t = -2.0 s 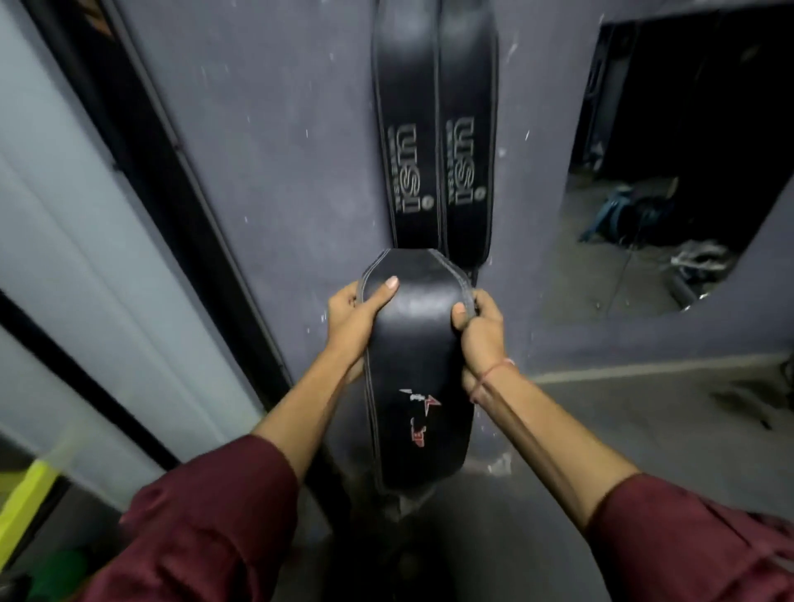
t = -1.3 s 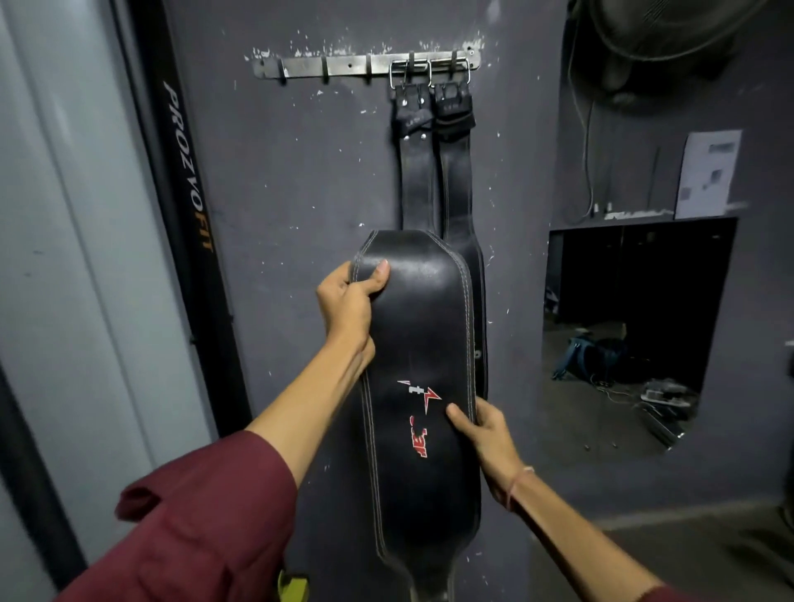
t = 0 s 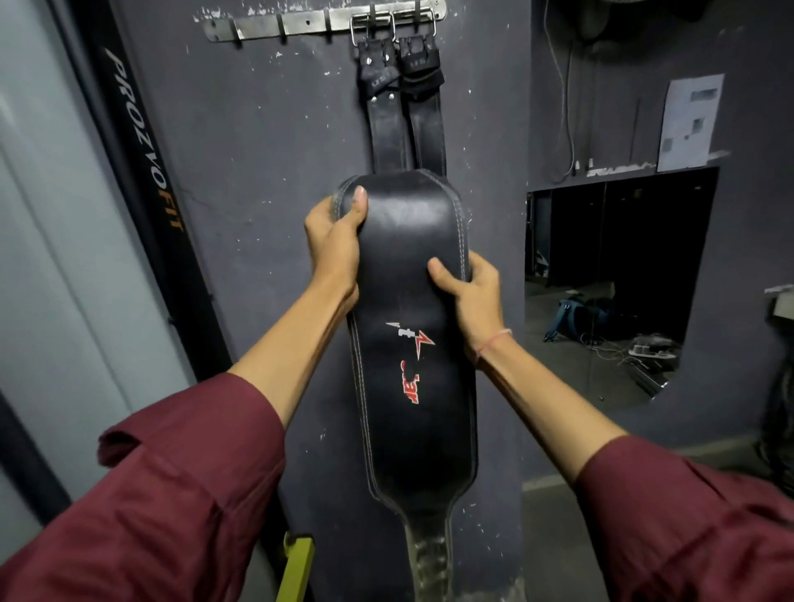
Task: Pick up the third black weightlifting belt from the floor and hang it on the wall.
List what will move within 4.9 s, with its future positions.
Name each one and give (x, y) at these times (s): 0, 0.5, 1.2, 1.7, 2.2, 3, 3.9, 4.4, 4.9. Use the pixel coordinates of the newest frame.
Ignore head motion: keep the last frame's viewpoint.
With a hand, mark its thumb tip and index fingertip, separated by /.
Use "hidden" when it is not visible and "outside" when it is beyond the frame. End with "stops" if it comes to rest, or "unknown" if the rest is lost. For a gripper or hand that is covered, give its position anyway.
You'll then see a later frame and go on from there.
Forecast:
black leather weightlifting belt with red and white logo: (413, 341) (424, 316) (433, 320) (432, 351) (422, 372) (433, 442) (426, 496) (417, 500) (450, 496)
left hand: (370, 198)/(372, 205) (439, 433)/(421, 410) (438, 421)/(416, 400) (403, 238)/(397, 234) (395, 263)/(389, 255) (351, 263)/(408, 296) (422, 248)/(427, 264) (410, 278)/(402, 272) (412, 296)/(409, 278)
right hand: (427, 264)/(429, 254) (439, 231)/(442, 232) (456, 233)/(457, 234) (439, 279)/(449, 261) (439, 397)/(450, 360) (424, 338)/(421, 291) (432, 394)/(425, 385) (421, 288)/(413, 288) (435, 257)/(436, 276)

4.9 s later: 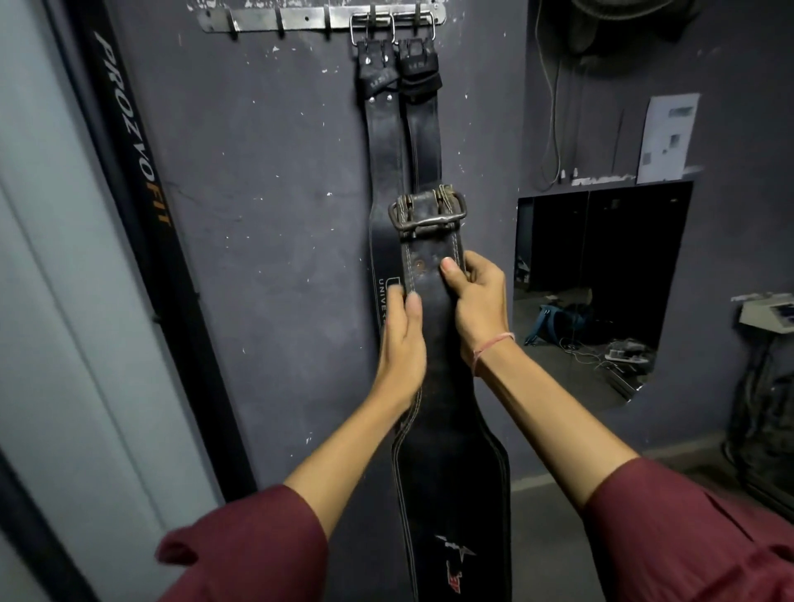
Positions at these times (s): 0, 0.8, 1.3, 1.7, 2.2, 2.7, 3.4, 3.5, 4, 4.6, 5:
black leather weightlifting belt with red and white logo: (452, 496) (423, 502) (410, 473) (400, 362) (370, 277) (331, 239) (330, 285) (335, 303) (361, 313) stops
left hand: (415, 295)/(411, 278) (380, 235)/(403, 243) (345, 234)/(350, 227) (332, 160)/(356, 179) (318, 41)/(336, 68) (308, 1)/(296, 16) (313, 77)/(324, 103) (316, 103)/(322, 121) (325, 266)/(331, 264) (334, 476)/(342, 482) outside
right hand: (439, 257)/(438, 277) (413, 417)/(411, 392) (390, 221)/(382, 236) (382, 158)/(376, 183) (375, 39)/(366, 66) (357, 14)/(352, 15) (362, 78)/(347, 64) (357, 109)/(343, 88) (369, 278)/(363, 263) (369, 489)/(360, 478) outside

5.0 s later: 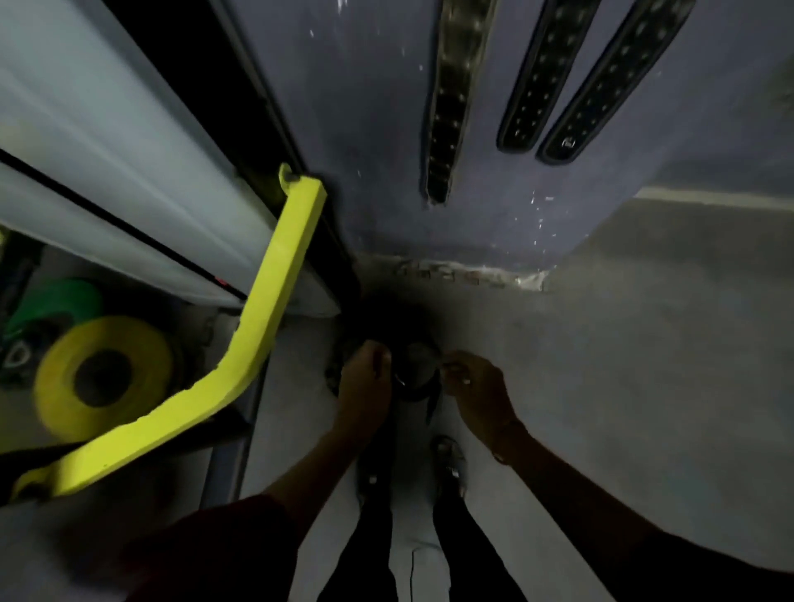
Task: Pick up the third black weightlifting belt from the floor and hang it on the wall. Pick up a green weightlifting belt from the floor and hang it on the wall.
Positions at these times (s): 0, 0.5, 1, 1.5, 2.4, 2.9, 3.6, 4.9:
olive green weightlifting belt: (417, 369) (417, 369) (416, 375) (426, 387) (473, 432) hidden hidden hidden
left hand: (383, 356)/(388, 360) (383, 383)/(383, 377) (387, 396)/(388, 389) (422, 411)/(433, 392) (627, 275)/(628, 248) unknown
right hand: (446, 372)/(438, 368) (403, 398)/(402, 394) (391, 386)/(396, 384) (431, 391)/(435, 396) (674, 271)/outside unknown

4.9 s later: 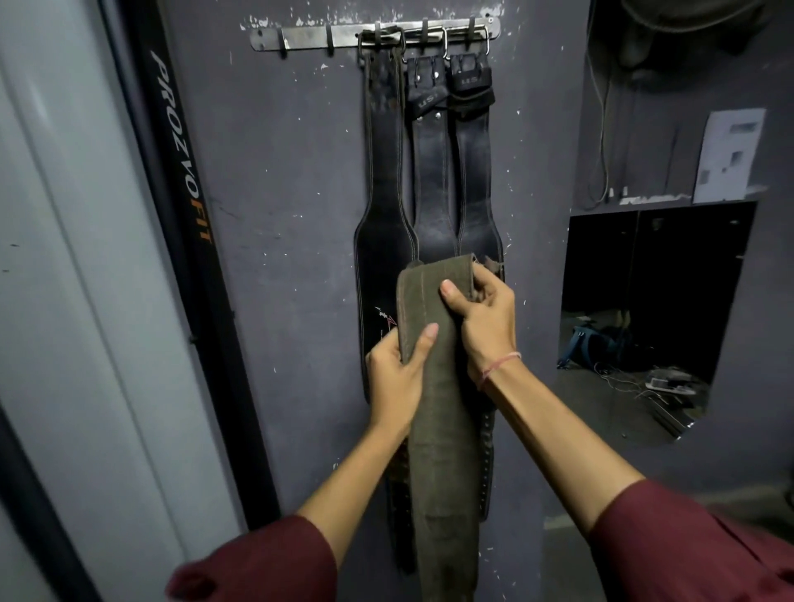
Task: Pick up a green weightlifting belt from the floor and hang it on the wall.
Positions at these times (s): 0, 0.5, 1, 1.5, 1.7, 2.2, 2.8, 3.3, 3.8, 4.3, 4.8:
olive green weightlifting belt: (444, 422) (453, 420) (458, 417) (441, 425) (441, 423) (422, 403) (374, 363) (367, 274) (355, 190) (345, 189) (346, 260)
left hand: (434, 332)/(434, 325) (429, 319)/(435, 339) (410, 254)/(415, 268) (419, 274)/(421, 286) (406, 242)/(413, 267) (372, 242)/(401, 261) (314, 238)/(343, 258) (307, 155)/(333, 178) (283, 25)/(298, 61) (295, 47)/(310, 79) (316, 236)/(317, 233)
right hand: (442, 285)/(441, 273) (452, 280)/(449, 270) (452, 347)/(448, 331) (446, 427)/(441, 410) (451, 333)/(443, 331) (440, 256)/(435, 284) (407, 235)/(386, 249) (381, 158)/(371, 174) (366, 32)/(356, 52) (360, 48)/(360, 58) (342, 241)/(355, 215)

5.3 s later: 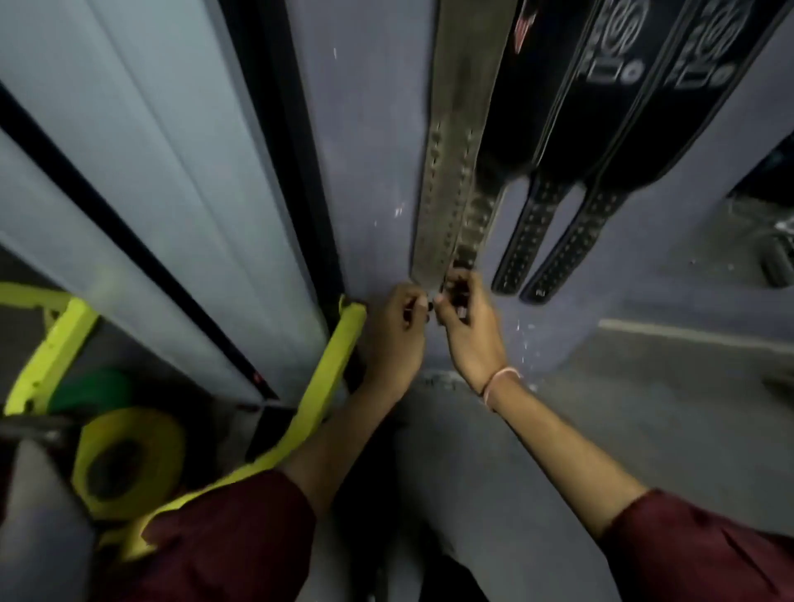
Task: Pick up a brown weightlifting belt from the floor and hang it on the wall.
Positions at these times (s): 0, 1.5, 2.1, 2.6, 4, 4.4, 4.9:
brown suede weightlifting belt: hidden (368, 475) (394, 483) (422, 458) (683, 128) (623, 101) (636, 76)
left hand: (420, 299)/(427, 304) (365, 506)/(362, 498) (386, 469)/(391, 454) (427, 350)/(428, 334) outside outside unknown
right hand: (437, 296)/(444, 279) (367, 512)/(369, 501) (407, 496)/(412, 482) (449, 384)/(463, 372) outside (639, 82)/(626, 56) (581, 177)/(583, 152)

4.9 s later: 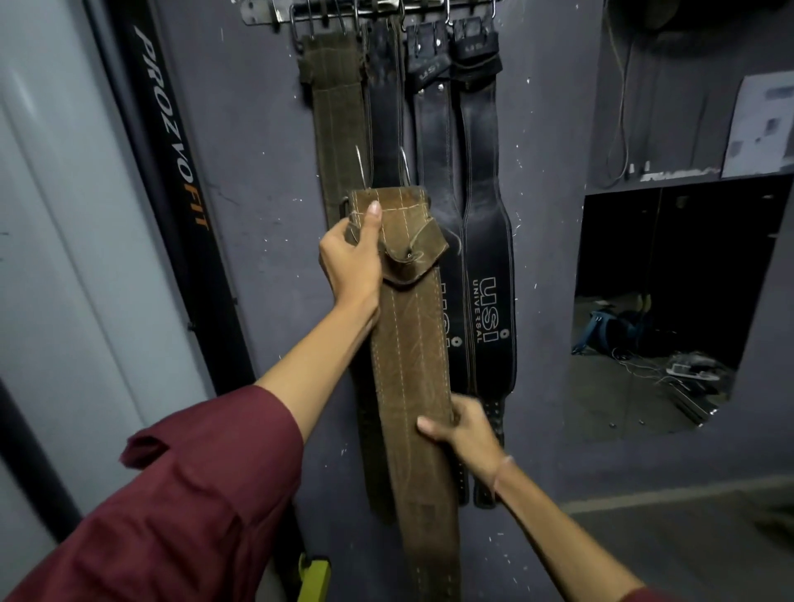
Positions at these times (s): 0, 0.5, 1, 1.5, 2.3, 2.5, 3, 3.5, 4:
brown suede weightlifting belt: (413, 385) (415, 397) (422, 421) (422, 404) (424, 420) (432, 461) (437, 439) (423, 434) (370, 419)
left hand: (375, 202)/(383, 229) (380, 211)/(378, 245) (425, 369)/(421, 357) (402, 268)/(409, 280) (406, 279)/(408, 275) (397, 313)/(380, 305) (478, 500)/(443, 464) (349, 262)/(387, 288) (356, 281)/(346, 265)
right hand: (420, 425)/(419, 409) (425, 425)/(423, 401) (426, 278)/(426, 264) (423, 264)/(421, 250) (424, 330)/(417, 319) (411, 320)/(404, 306) (426, 311)/(417, 306) (423, 336)/(421, 316) (388, 234)/(371, 258)

